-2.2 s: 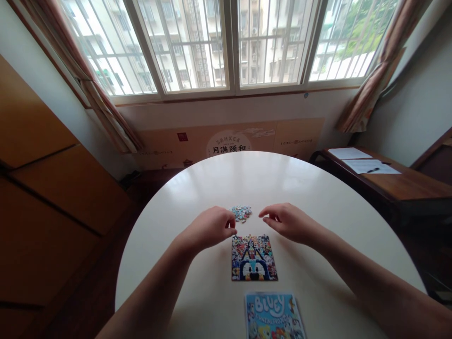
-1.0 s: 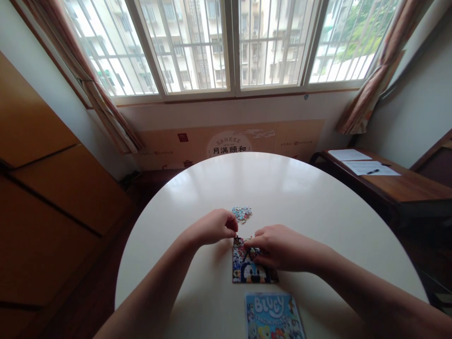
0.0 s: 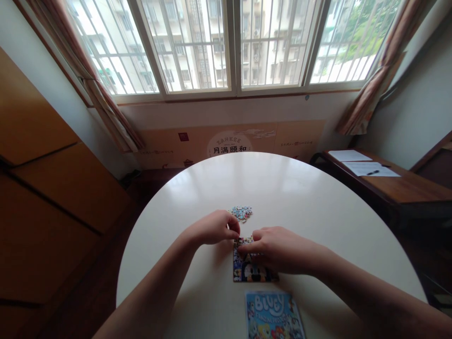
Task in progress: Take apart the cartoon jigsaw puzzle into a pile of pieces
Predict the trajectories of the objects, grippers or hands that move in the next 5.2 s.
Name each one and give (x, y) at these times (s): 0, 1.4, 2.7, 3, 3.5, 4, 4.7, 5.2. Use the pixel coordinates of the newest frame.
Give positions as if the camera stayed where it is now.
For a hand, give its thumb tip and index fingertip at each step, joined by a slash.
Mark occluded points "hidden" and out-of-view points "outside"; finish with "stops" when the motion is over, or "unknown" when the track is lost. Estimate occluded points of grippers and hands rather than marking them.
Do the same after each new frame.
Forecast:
small jigsaw piece: hidden hidden (247, 237) (235, 218) (235, 215) hidden hidden hidden
left hand: (236, 238)/(239, 239) (233, 208)/(236, 209) (241, 238)/(245, 240) (233, 219)/(235, 220) (234, 215)/(235, 215) (239, 222)/(241, 224) (244, 241)/(247, 238) (243, 239)/(248, 237)
right hand: (252, 260)/(241, 257) (255, 260)/(242, 252) (264, 257)/(258, 255) (264, 257)/(262, 257) (264, 256)/(259, 255) (267, 250)/(258, 250) (269, 255)/(260, 253) (269, 254)/(258, 252)

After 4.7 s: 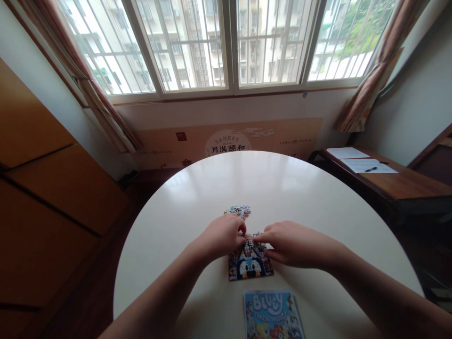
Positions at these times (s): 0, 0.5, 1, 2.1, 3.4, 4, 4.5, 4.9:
small jigsaw piece: hidden hidden hidden (253, 239) (254, 240) (246, 223) (233, 211) hidden
dark jigsaw corner piece: hidden hidden hidden (261, 239) (261, 239) (264, 240) (263, 240) (260, 222)
left hand: (242, 241)/(245, 238) (241, 239)/(246, 237) (243, 235)/(247, 236) (244, 226)/(248, 226) (251, 244)/(253, 241) (241, 224)/(244, 225) (233, 210)/(233, 210) (240, 209)/(241, 210)
right hand: (267, 254)/(258, 253) (267, 253)/(256, 251) (267, 253)/(256, 252) (266, 243)/(263, 246) (269, 243)/(266, 242) (270, 242)/(265, 242) (270, 243)/(265, 243) (261, 228)/(268, 233)

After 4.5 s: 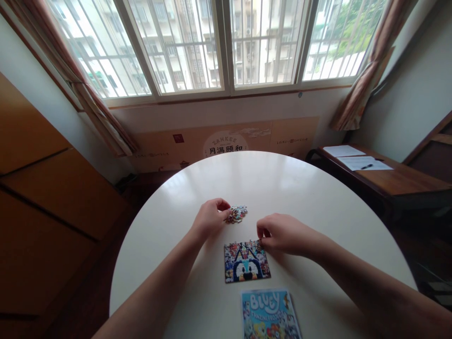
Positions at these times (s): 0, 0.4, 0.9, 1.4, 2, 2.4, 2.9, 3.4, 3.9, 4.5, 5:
dark jigsaw corner piece: (260, 240) (257, 222) (252, 219) (227, 202) hidden hidden hidden hidden hidden hidden hidden
jigsaw edge piece: hidden hidden hidden hidden (231, 244) (231, 244) (233, 243) (231, 234) hidden hidden hidden
small jigsaw piece: hidden hidden hidden hidden hidden hidden hidden (238, 243) (239, 243) (226, 214) hidden
left hand: (230, 211)/(230, 211) (236, 209)/(238, 210) (248, 223)/(253, 218) (224, 204)/(227, 203) (224, 217)/(227, 218) (231, 243)/(233, 242) (233, 248)/(233, 248) (229, 238)/(230, 236) (233, 245)/(239, 247) (225, 216)/(228, 215) (221, 204)/(222, 203)
right hand: (267, 242)/(262, 243) (258, 228)/(265, 233) (253, 221)/(255, 231) (256, 223)/(255, 227) (264, 254)/(248, 257) (268, 237)/(259, 236) (263, 258)/(250, 260) stops

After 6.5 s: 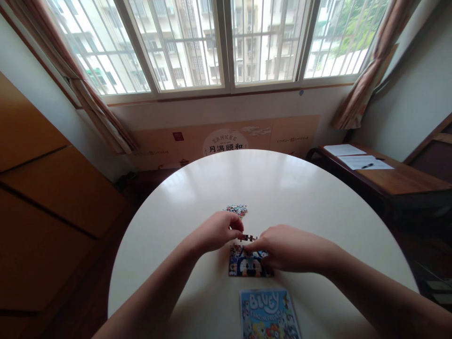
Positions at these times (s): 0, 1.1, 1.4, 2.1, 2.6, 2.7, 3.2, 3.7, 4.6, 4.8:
small jigsaw piece: (244, 237) (230, 206) hidden hidden hidden hidden hidden hidden hidden hidden
dark jigsaw piece: (251, 238) (248, 218) (247, 220) (249, 210) hidden hidden hidden hidden hidden hidden
small jigsaw piece: hidden hidden hidden hidden (259, 244) (259, 244) hidden hidden (256, 241) (246, 224)
left hand: (241, 237)/(242, 237) (228, 207)/(230, 206) (225, 203)/(226, 203) (222, 200)/(224, 203) (248, 236)/(249, 236) (254, 242)/(254, 239) (256, 247)/(261, 242) (256, 253)/(260, 245) (254, 239)/(254, 239) (246, 222)/(246, 223)
right hand: (269, 262)/(249, 259) (255, 219)/(252, 222) (254, 221)/(253, 223) (249, 208)/(247, 212) (267, 233)/(261, 236) (270, 241)/(265, 243) (271, 244)/(267, 247) (276, 244)/(269, 249) (270, 239)/(267, 245) (270, 234)/(266, 240)

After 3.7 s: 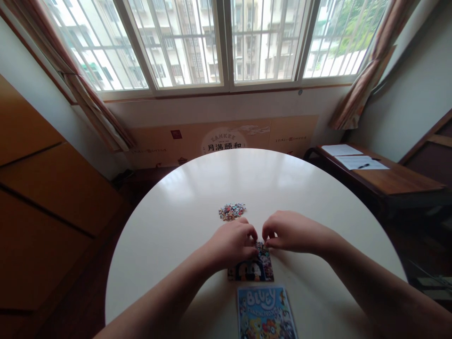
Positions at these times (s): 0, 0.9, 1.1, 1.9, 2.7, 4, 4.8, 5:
cartoon jigsaw puzzle: (250, 264) (249, 260) (249, 256) (251, 252) stops
small jigsaw piece: hidden (253, 239) (243, 223) hidden hidden hidden hidden hidden
small jigsaw piece: hidden hidden (260, 238) (260, 234) (249, 218) hidden hidden hidden
left hand: (253, 251)/(257, 244) (252, 238)/(252, 237) (243, 221)/(243, 222) (250, 242)/(250, 241) (239, 220)/(243, 222) (236, 212)/(236, 217) (251, 251)/(258, 245) (250, 250)/(259, 245)
right hand: (273, 243)/(266, 248) (267, 238)/(264, 244) (267, 233)/(263, 238) (268, 233)/(263, 234) (254, 219)/(252, 221) (265, 226)/(264, 228) (268, 242)/(266, 236) (267, 236)/(267, 233)

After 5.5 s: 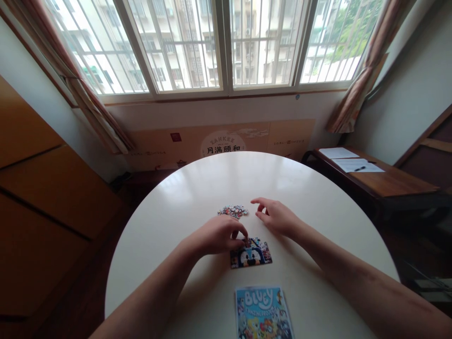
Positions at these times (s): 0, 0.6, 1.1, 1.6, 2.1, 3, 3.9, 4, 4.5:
short strip of jigsaw pieces: hidden (243, 242) (243, 242) (243, 242) (243, 243) (245, 231) (245, 223) stops
left hand: (244, 245)/(249, 242) (230, 246)/(226, 245) (236, 247)/(232, 245) (231, 247)/(232, 246) (233, 248)/(232, 246) (235, 234)/(237, 237) (239, 224)/(243, 225) (239, 223)/(242, 224) (234, 221)/(236, 221)
right hand: (259, 213)/(251, 203) (254, 220)/(247, 214) (257, 243)/(253, 240) (258, 248)/(252, 243) (259, 250)/(253, 242) (255, 231)/(246, 227) (254, 221)/(249, 224) stops

